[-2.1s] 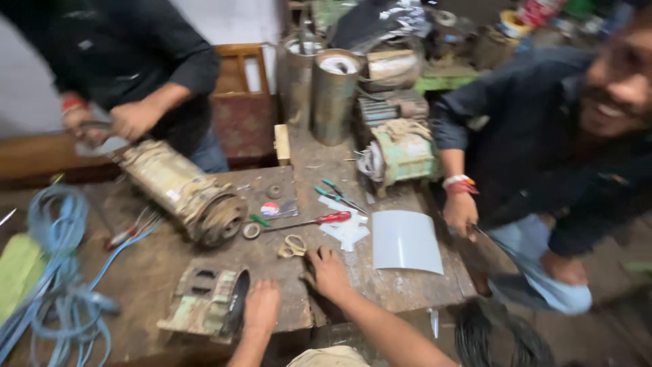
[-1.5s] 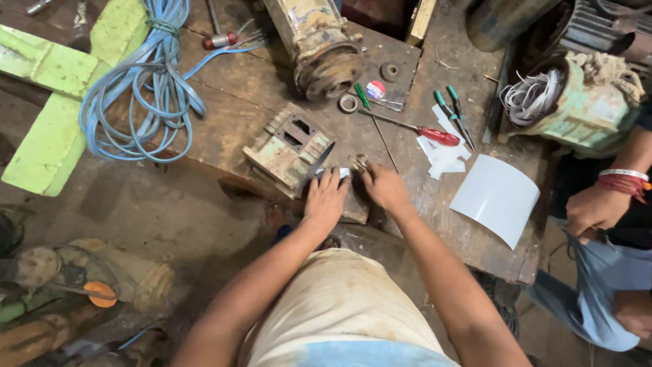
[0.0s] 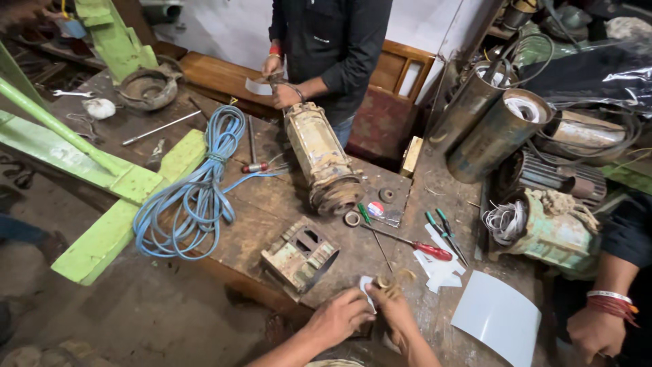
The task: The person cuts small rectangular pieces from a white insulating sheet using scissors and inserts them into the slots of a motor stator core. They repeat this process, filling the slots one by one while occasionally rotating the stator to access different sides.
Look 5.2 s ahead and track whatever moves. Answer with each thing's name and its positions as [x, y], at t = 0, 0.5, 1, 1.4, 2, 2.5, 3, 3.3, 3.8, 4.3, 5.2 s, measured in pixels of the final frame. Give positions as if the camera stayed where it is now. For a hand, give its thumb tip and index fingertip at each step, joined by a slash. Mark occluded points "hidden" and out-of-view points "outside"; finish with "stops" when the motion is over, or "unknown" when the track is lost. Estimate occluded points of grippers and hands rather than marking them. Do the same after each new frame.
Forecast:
finned metal motor stator: [301, 256] [301, 256] [301, 256] [301, 256] [301, 256] [301, 256] [310, 263] [296, 263] [296, 264] [297, 265] [286, 266]
brass-handled scissors: [392, 293] [400, 291] [369, 291] [371, 283] [377, 281] [393, 286] stops
small white insulation strip: [367, 291] [374, 302] [340, 277] [342, 279] [338, 275] [357, 273] [335, 294] [308, 294] [304, 287] [308, 293] [302, 288]
left hand: [364, 312]/[365, 305] [373, 285]/[369, 283] [354, 300]/[357, 288] [350, 307]/[354, 285] [354, 297]/[359, 288] [355, 275]/[357, 263] [305, 244]/[301, 231] [293, 241]/[275, 230] [293, 242]/[274, 229] [294, 243]/[273, 227] [288, 241]/[259, 238]
right hand: [371, 288]/[371, 287] [376, 285]/[373, 285] [364, 286]/[371, 274] [362, 283]/[367, 278] [369, 269]/[377, 263] [357, 290]/[365, 270] [328, 292]/[335, 284] [302, 288]/[304, 284] [299, 285]/[300, 282] [306, 292]/[310, 288] [298, 290]/[304, 287]

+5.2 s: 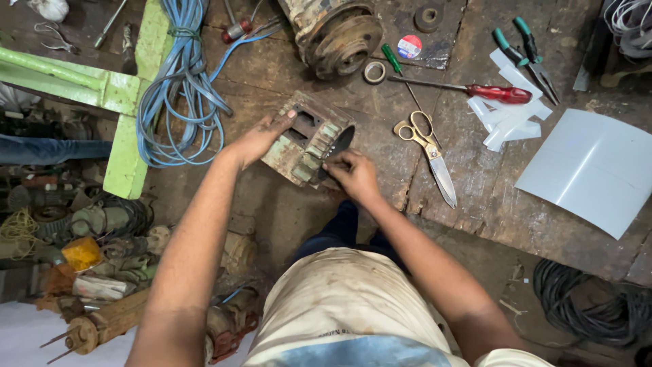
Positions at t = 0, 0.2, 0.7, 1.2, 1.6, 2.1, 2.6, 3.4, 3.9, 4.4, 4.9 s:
finned metal motor stator: [309, 141] [309, 140] [311, 138] [311, 134] [320, 136] [322, 138] [329, 142] [338, 133] [335, 125] [329, 125] [319, 124]
small white insulation strip: hidden hidden hidden hidden hidden hidden hidden hidden [508, 137] [503, 145] [394, 222]
left hand: [293, 115]/[271, 115] [293, 117]/[267, 118] [294, 113]/[272, 113] [285, 94]/[289, 111] [301, 130]/[311, 126] [303, 138]/[314, 133] [288, 151]/[291, 132] [320, 110]/[302, 109] [329, 95]/[319, 90] [310, 139]/[305, 118] [387, 224]/[390, 210]
right hand: [324, 166]/[330, 161] [324, 164]/[343, 158] [329, 168]/[330, 158] [328, 159]/[332, 151] [335, 162]/[338, 153] [346, 168]/[340, 152] [327, 190]/[343, 172] [359, 148]/[348, 161] [491, 141]/[512, 127] [522, 138]/[523, 128] [407, 231]/[407, 222]

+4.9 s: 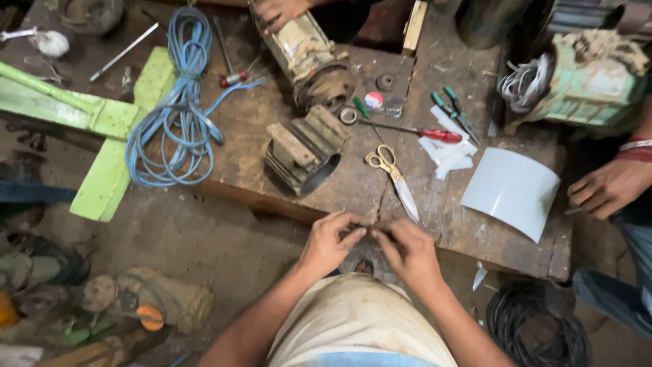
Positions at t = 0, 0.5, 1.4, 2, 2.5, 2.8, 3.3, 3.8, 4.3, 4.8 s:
brass-handled scissors: [394, 176] [394, 176] [394, 176] [394, 176] [394, 176] [394, 176] [394, 176] [394, 176] [387, 190] [386, 196]
small white insulation strip: [369, 229] [353, 235] [341, 217] [321, 212] [325, 220] [323, 223] [345, 222] [376, 200] [359, 187] [358, 188]
left hand: [363, 231]/[365, 219] [356, 221]/[360, 215] [338, 222]/[335, 209] [327, 213]/[318, 200] [328, 211]/[328, 204] [326, 210]/[326, 203] [342, 214]/[340, 210] [367, 199]/[367, 195] [363, 215]/[370, 195] [363, 215]/[372, 193]
right hand: [379, 236]/[380, 228] [366, 232]/[373, 225] [350, 219]/[352, 216] [340, 222]/[345, 211] [337, 227]/[339, 215] [338, 227]/[340, 215] [358, 220]/[362, 214] [380, 204]/[388, 197] [384, 185]/[392, 178] [382, 192]/[385, 186]

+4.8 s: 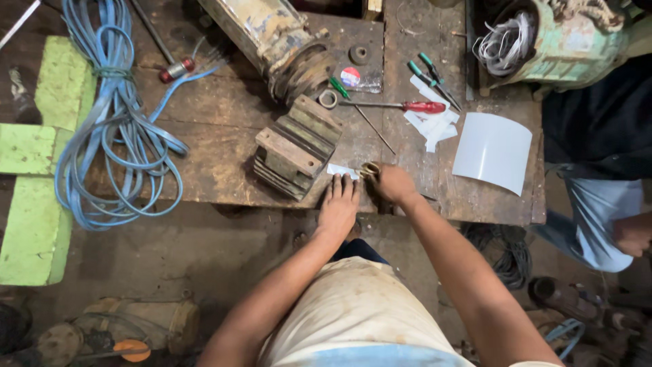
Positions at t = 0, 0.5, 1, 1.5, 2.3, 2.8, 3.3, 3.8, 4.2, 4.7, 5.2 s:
brass-handled scissors: [376, 176] [381, 167] [392, 188] [393, 172] [376, 167] [371, 162] [389, 161] stops
small white insulation strip: [342, 171] [341, 170] [368, 199] [357, 187] [342, 170] [339, 169] [361, 174] [321, 181] [313, 173] [314, 174] [313, 192]
left hand: [352, 198]/[358, 175] [358, 188]/[364, 178] [367, 188]/[360, 182] [360, 162]/[358, 160] [354, 191]/[359, 168] [353, 190]/[355, 175] [345, 172]/[346, 163] [303, 212]/[297, 204] [278, 236]/[275, 228] [278, 229]/[275, 221] [292, 220]/[289, 212]
right hand: [368, 172]/[368, 164] [365, 160]/[369, 145] [370, 186]/[374, 183] [377, 165]/[394, 155] [362, 160]/[372, 155] [357, 158]/[357, 144] [363, 189]/[369, 166] [318, 184]/[319, 174] [308, 172]/[309, 167] [316, 180]/[321, 169] [321, 191]/[322, 183]

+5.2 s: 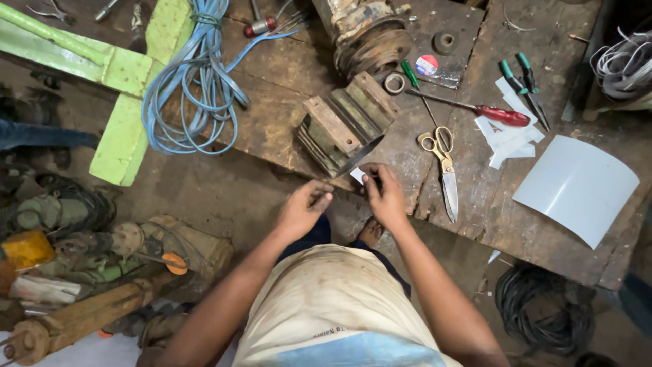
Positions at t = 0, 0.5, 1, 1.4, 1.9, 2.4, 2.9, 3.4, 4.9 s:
finned metal motor stator: [346, 124] [346, 124] [346, 124] [346, 124] [346, 124] [346, 124] [346, 123] [350, 123] [404, 156]
small white insulation strip: [359, 175] [362, 157] [360, 156] [360, 154] [360, 160] [360, 160] hidden hidden hidden
left hand: [329, 196]/[329, 188] [325, 204]/[324, 197] [315, 210]/[316, 204] [317, 207]/[317, 201] [318, 207]/[318, 202] [303, 169]/[298, 160] [308, 131]/[296, 113] [318, 133]/[304, 117] [353, 169]/[349, 173]
right hand: [366, 177]/[370, 169] [361, 156]/[365, 152] [359, 158]/[362, 150] [359, 158]/[362, 150] [356, 162]/[366, 153] [357, 163]/[365, 157] [354, 157]/[360, 151] [371, 143]/[373, 140] [429, 166]/[423, 162]

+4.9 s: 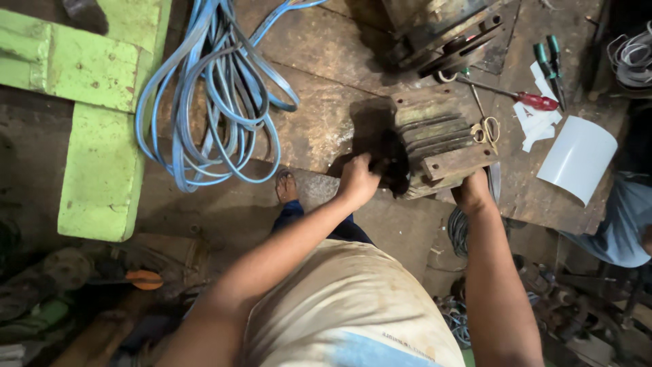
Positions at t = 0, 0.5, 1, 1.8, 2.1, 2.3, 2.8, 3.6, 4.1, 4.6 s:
finned metal motor stator: [440, 143] [418, 146] [435, 144] [423, 133] [410, 135] [410, 135] [410, 135] hidden hidden hidden
small white insulation strip: hidden hidden [549, 146] [532, 185] [532, 185] [533, 188] [537, 214] outside outside outside
left hand: [385, 159]/[377, 162] [377, 151]/[364, 142] [418, 144]/[411, 123] [433, 145]/[427, 123] [422, 201]/[416, 186] [423, 226]/[417, 212] [427, 233]/[427, 222] [564, 317]/[569, 315] [635, 366]/outside outside
right hand: [460, 149]/[446, 143] [452, 163]/[444, 155] [523, 137]/[529, 131] [488, 196]/[501, 175] [477, 207]/[484, 190] [473, 211]/[489, 186] [484, 224]/[487, 212] [575, 334]/[578, 329] outside outside

